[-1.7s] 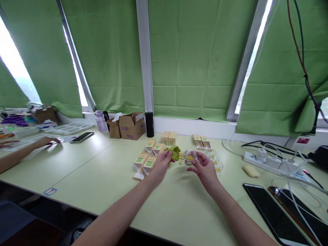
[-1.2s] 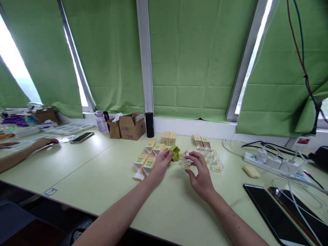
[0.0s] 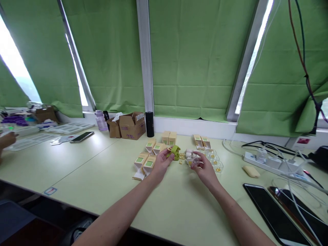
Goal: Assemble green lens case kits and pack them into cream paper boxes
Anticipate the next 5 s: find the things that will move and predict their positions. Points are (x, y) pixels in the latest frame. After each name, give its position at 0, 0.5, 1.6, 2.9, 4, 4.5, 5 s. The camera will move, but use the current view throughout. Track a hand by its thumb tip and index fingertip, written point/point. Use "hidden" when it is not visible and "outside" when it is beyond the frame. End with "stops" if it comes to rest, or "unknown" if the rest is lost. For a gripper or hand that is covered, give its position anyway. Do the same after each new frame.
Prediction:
green lens case lid: (175, 151) (175, 150) (175, 151) (175, 151) (182, 161) stops
clear plastic case base: (192, 163) (201, 170) hidden hidden hidden hidden hidden
left hand: (175, 155)/(176, 149) (174, 153)/(175, 151) (174, 153)/(175, 153) (175, 154)/(176, 151) (184, 169)/(182, 155) (184, 170)/(183, 156) (184, 170)/(184, 157)
right hand: (191, 163)/(192, 154) (208, 175)/(200, 165) (192, 164)/(187, 157) (191, 159)/(193, 155) (190, 160)/(188, 162) stops

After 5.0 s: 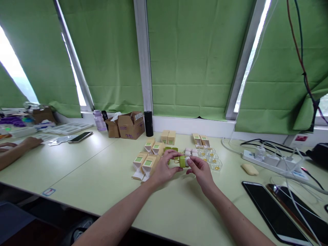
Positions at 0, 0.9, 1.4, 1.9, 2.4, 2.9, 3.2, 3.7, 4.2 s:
left hand: (183, 169)/(182, 156) (182, 167)/(184, 155) (183, 166)/(185, 151) (182, 163)/(182, 149) (183, 163)/(184, 151) (184, 163)/(185, 152) stops
right hand: (187, 159)/(185, 160) (187, 158)/(184, 156) (186, 159)/(186, 158) (183, 163)/(186, 157) (186, 167)/(180, 159) stops

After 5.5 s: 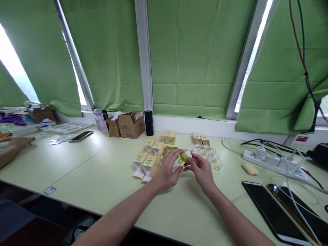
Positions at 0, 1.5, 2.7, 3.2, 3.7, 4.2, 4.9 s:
green lens case lid: (184, 157) (178, 152) (179, 152) (180, 155) (181, 157) (181, 158) (182, 159)
clear plastic case base: hidden (196, 163) (186, 161) (187, 161) (187, 161) (186, 162) (185, 163)
white inner lens case: (188, 154) (181, 154) (182, 155) (183, 158) hidden hidden hidden
left hand: (182, 167)/(185, 152) (180, 154)/(178, 152) (180, 155)/(179, 154) (183, 158)/(181, 154) (183, 159)/(181, 156) (184, 161)/(181, 157) (182, 158)/(181, 154)
right hand: (188, 157)/(187, 154) (193, 167)/(192, 159) (184, 164)/(187, 153) stops

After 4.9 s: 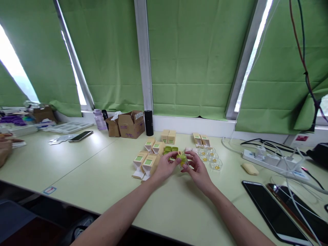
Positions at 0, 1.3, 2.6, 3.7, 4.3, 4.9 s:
green lens case lid: (182, 159) (187, 154) (182, 160) (185, 170) stops
clear plastic case base: (184, 163) (189, 158) (183, 163) (186, 175) stops
left hand: (182, 158)/(181, 154) (181, 158)/(180, 151) (183, 167)/(184, 156) (186, 179)/(187, 168) (179, 159)/(180, 160) (179, 159)/(181, 161)
right hand: (183, 164)/(185, 154) (194, 156)/(189, 153) (194, 163)/(195, 152) (191, 162)/(188, 165) (199, 145)/(196, 147) (194, 143)/(196, 147)

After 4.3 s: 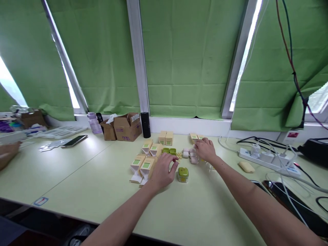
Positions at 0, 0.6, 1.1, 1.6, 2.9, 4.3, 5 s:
cream paper box: (194, 138) (194, 138) (187, 131) (174, 149) (183, 162) (178, 154) (184, 156)
left hand: (177, 162)/(179, 162) (177, 161)/(179, 163) (176, 156)/(177, 155) (169, 149)/(176, 153) (172, 166)/(182, 167) (174, 154)/(164, 141) (179, 165)/(179, 152)
right hand: (196, 146)/(194, 148) (192, 144)/(194, 147) (193, 144)/(188, 141) (185, 180)/(181, 184) (198, 166)/(195, 157) (194, 169)/(187, 156) (193, 164)/(188, 155)

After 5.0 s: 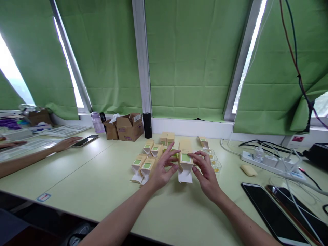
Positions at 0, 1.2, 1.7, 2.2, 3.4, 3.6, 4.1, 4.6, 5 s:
right hand: (194, 166)/(189, 156) (190, 165)/(189, 157) (191, 165)/(188, 158) (191, 165)/(189, 157) (191, 168)/(187, 156) (190, 169)/(187, 157) (189, 171)/(186, 158) (189, 169)/(187, 158) (190, 167)/(188, 158)

